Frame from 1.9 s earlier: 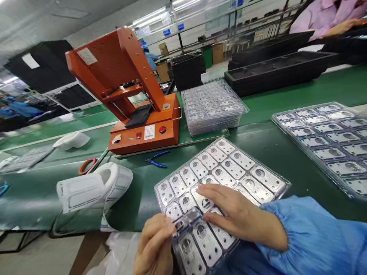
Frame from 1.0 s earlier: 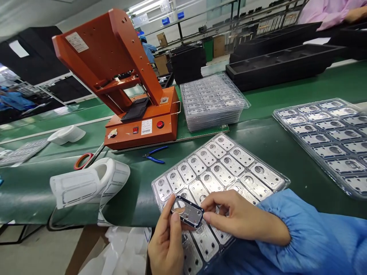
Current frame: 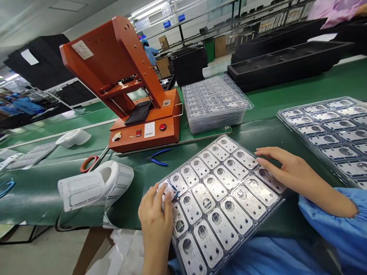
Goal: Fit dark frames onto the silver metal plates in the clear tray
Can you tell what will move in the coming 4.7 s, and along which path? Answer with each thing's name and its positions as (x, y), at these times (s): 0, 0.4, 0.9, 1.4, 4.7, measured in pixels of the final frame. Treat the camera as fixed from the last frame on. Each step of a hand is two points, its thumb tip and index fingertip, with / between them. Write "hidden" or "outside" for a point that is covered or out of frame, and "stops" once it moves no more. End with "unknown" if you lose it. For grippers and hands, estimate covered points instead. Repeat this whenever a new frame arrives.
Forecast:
silver metal plate with dark frame fitted: (168, 190) (164, 189) (167, 186) (174, 172) (174, 173)
clear plastic tray of silver plates: (218, 200) (220, 198) (224, 193) (230, 192) (219, 190)
silver metal plate: (178, 183) (178, 183) (180, 179) (187, 168) (185, 169)
white backing strip: (107, 213) (107, 213) (107, 213) (107, 213) (133, 223)
left hand: (168, 194)/(167, 185) (169, 202)/(172, 194) (168, 203)/(157, 198) (172, 190)/(164, 180) (145, 244)/(142, 242)
right hand: (259, 160)/(255, 155) (256, 161)/(252, 155) (259, 162)/(254, 159) (270, 165)/(267, 163) unknown

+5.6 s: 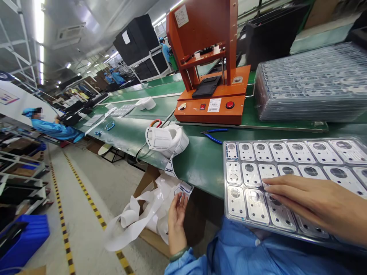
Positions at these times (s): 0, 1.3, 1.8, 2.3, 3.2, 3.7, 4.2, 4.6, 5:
thin dark frame: (183, 189) (254, 169) (259, 156) (244, 145) (243, 143) (242, 146) stops
white backing strip: (173, 173) (166, 163) stops
left hand: (176, 194)/(180, 196) (249, 177)/(249, 175) (243, 158)/(240, 158) (240, 145)/(234, 148) (238, 146)/(233, 152) (239, 150)/(235, 155) stops
right hand: (284, 196)/(267, 193) (271, 178)/(271, 183) (275, 161)/(276, 166) (252, 146)/(254, 150) (252, 146)/(251, 151) (253, 151)/(253, 155) stops

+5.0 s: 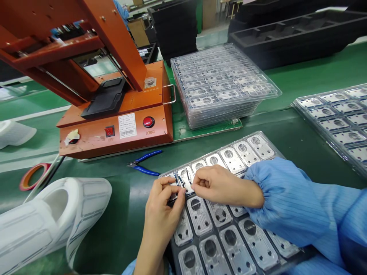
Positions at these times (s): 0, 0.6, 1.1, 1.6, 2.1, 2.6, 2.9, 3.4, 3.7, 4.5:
silver metal plate: (186, 180) (186, 180) (186, 180) (186, 180) (186, 180) (191, 194) (194, 218) (191, 232) (188, 233) (192, 228)
thin dark frame: (184, 181) (185, 182) (185, 182) (189, 186) (189, 184) (192, 197) (195, 223) (193, 238) (191, 239) (193, 231)
left hand: (181, 191)/(181, 194) (182, 192)/(182, 193) (182, 191)/(181, 194) (185, 195)/(185, 197) (188, 194)/(187, 197) (192, 212)/(189, 213) (197, 243)/(191, 242) (195, 250)/(195, 257) (198, 251)/(198, 262) (200, 249)/(192, 257)
right hand: (197, 186)/(200, 191) (196, 185)/(197, 189) (197, 185)/(198, 189) (197, 189)/(202, 190) (195, 190)/(203, 189) (204, 205)/(205, 203) (216, 233)/(213, 231) (222, 240)/(214, 242) (224, 245)/(217, 242) (216, 237)/(219, 238)

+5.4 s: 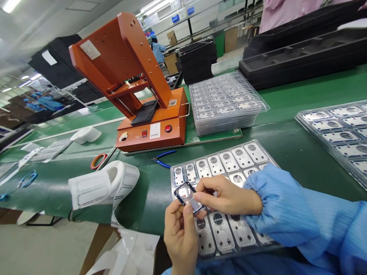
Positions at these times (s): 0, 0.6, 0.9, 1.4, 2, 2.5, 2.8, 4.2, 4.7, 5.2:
silver metal plate: (189, 199) (199, 211) (204, 218) (207, 226) (208, 230) (206, 226) (208, 227) (182, 202) (183, 198) (186, 196)
thin dark frame: (189, 199) (200, 211) (204, 218) (207, 226) (208, 230) (207, 226) (208, 226) (182, 202) (183, 198) (186, 195)
left hand: (189, 207)/(183, 201) (190, 210)/(191, 217) (184, 211)/(190, 219) (183, 215)/(193, 222) (186, 214)/(195, 223) (183, 218)/(194, 217) (187, 217)/(193, 220) (171, 206)/(169, 207) (179, 205)/(173, 200) (184, 207)/(177, 197)
right hand: (195, 197)/(202, 201) (196, 196)/(207, 205) (198, 203)/(205, 210) (198, 207)/(211, 213) (198, 211)/(209, 219) (198, 208)/(208, 216) (197, 208)/(209, 216) (198, 210)/(199, 209) (195, 202)/(201, 203) (195, 199)/(201, 201)

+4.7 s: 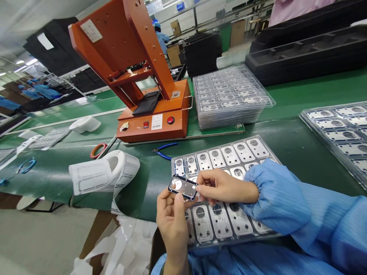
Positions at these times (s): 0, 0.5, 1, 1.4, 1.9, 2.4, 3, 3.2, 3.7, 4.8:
silver metal plate: (183, 188) (186, 186) (186, 188) (187, 187) (192, 164) stops
thin dark frame: (183, 188) (186, 186) (186, 188) (187, 187) (192, 164) stops
thin dark frame: hidden hidden hidden hidden hidden hidden (153, 220) (155, 221) (143, 226) (139, 229)
white backing strip: (115, 204) (115, 204) (115, 204) (115, 204) (115, 204) (115, 204) (128, 207) (128, 207) (122, 209) (125, 209)
left hand: (179, 193)/(174, 189) (185, 195)/(177, 186) (186, 194)/(180, 189) (186, 195)/(179, 188) (184, 189)/(176, 181) (134, 219)/(126, 217) (157, 216)/(145, 218) (159, 222)/(149, 219) (144, 228)/(141, 227) (137, 231)/(136, 231)
right hand: (195, 192)/(201, 193) (196, 189)/(202, 191) (199, 192)/(203, 195) (198, 192)/(202, 195) (195, 166)/(202, 177) (196, 179)/(192, 179) (196, 177)/(195, 177) (196, 177)/(195, 178) (196, 179)/(195, 178) (197, 181)/(194, 181)

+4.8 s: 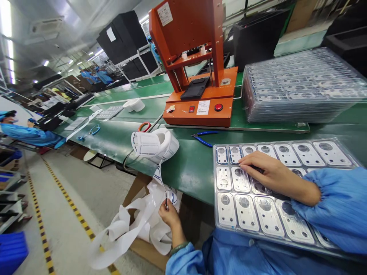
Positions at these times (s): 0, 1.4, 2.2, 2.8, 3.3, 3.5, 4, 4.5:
thin dark frame: (169, 198) (158, 192) (238, 166) (242, 158) (244, 157) (246, 154) (251, 152) (250, 151)
white backing strip: (160, 178) (159, 169) (159, 169) (159, 169) (159, 169) (159, 169) (159, 169) hidden
left hand: (168, 199)/(167, 199) (155, 203)/(164, 200) (233, 173)/(232, 167) (231, 173)/(227, 161) (237, 163)/(231, 165) (242, 158)/(236, 164) (248, 154)/(246, 157) (248, 155)/(246, 159)
right hand: (245, 168)/(240, 168) (245, 171)/(241, 172) (252, 171)/(254, 175) (257, 163)/(261, 166) (258, 164)/(261, 166) (259, 158)/(260, 161) (260, 153)/(263, 157) (259, 156)/(261, 159)

